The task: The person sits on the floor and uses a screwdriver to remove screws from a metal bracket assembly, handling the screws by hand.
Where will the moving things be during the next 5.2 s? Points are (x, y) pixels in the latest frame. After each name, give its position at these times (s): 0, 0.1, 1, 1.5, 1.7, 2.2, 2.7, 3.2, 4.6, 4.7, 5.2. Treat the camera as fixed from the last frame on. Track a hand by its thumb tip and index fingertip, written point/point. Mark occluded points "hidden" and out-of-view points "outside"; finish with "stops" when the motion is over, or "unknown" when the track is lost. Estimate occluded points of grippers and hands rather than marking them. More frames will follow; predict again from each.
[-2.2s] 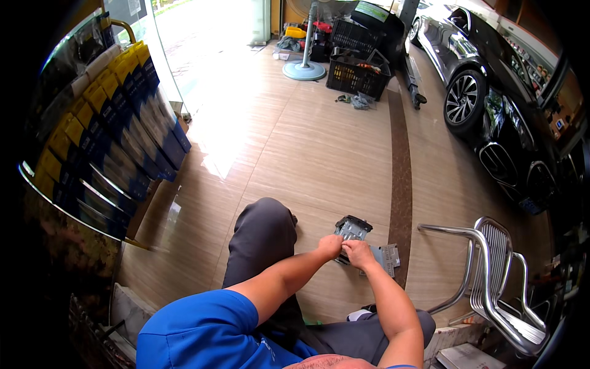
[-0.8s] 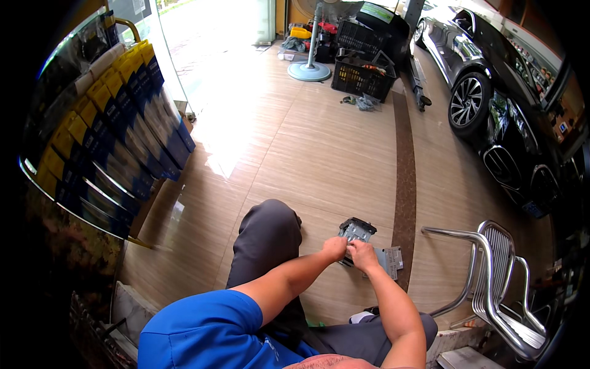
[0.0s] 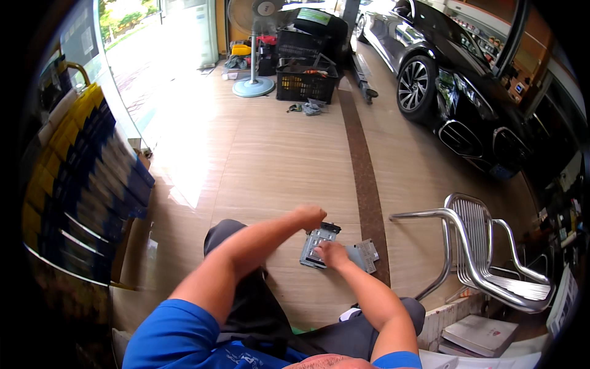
left hand: (316, 236)/(316, 230) (318, 223)/(320, 215) (317, 234)/(318, 225) (317, 230)/(318, 221) (317, 230)/(318, 220) (314, 228)/(321, 216) (315, 228)/(322, 215) (316, 227)/(322, 214) stops
right hand: (316, 249)/(322, 248) (315, 250)/(321, 249) (311, 251)/(310, 247) (311, 252)/(308, 246) (311, 252)/(308, 247) (307, 250)/(310, 248) (308, 249)/(309, 247) (309, 249)/(308, 246) (315, 250)/(313, 248) (314, 249)/(314, 246) (316, 246)/(316, 243)

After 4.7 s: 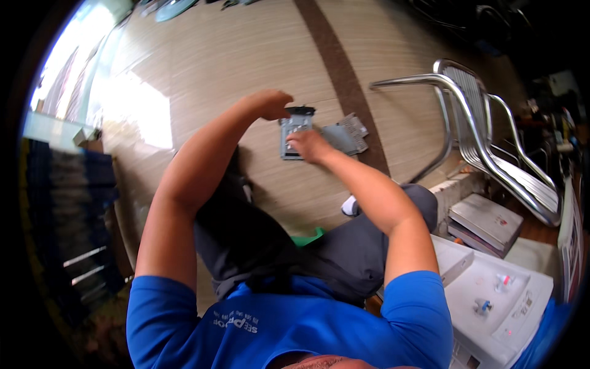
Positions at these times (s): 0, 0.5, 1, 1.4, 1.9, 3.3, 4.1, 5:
left hand: (289, 117)/(292, 100) (290, 117)/(292, 100) (292, 123)/(291, 112) stops

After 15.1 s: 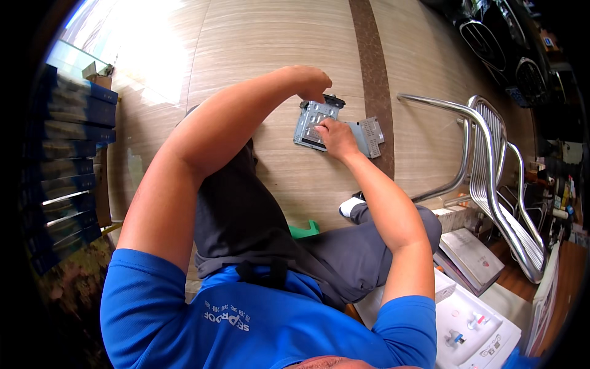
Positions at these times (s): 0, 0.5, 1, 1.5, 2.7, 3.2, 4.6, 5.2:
small green-handled screwdriver: (320, 125) (315, 127) (319, 125) (314, 129) (320, 125) (317, 127) (361, 95) (372, 108)
right hand: (317, 128)/(321, 127) (316, 131)/(314, 126) (317, 129)/(319, 125) (315, 131)/(315, 127) (318, 128)/(323, 127) (318, 130)/(316, 127) (377, 96)/(374, 94) (369, 111)/(372, 109)

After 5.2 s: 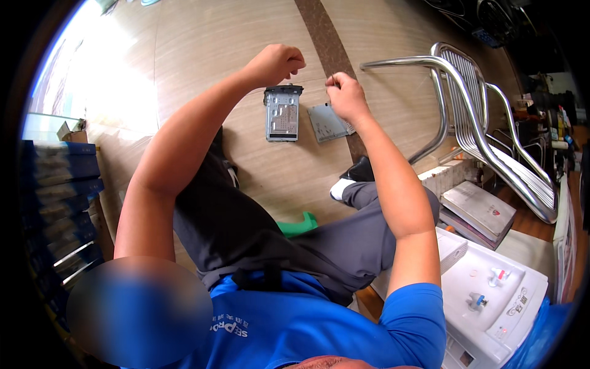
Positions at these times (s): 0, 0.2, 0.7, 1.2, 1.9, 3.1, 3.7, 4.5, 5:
small green-handled screwdriver: (327, 85) (329, 70) (340, 71) (352, 113) hidden hidden hidden hidden hidden
left hand: (303, 64)/(300, 65) (316, 58)/(317, 69) (333, 57)/(332, 74) (310, 84)/(296, 81) (283, 87)/(287, 74) unknown
right hand: (325, 89)/(328, 86) (318, 73)/(320, 67) (329, 67)/(331, 66) (347, 121)/(350, 123) (343, 132)/(344, 128) (319, 77)/(321, 58) (293, 59)/(297, 35) (313, 54)/(328, 25) (379, 130)/(402, 106)

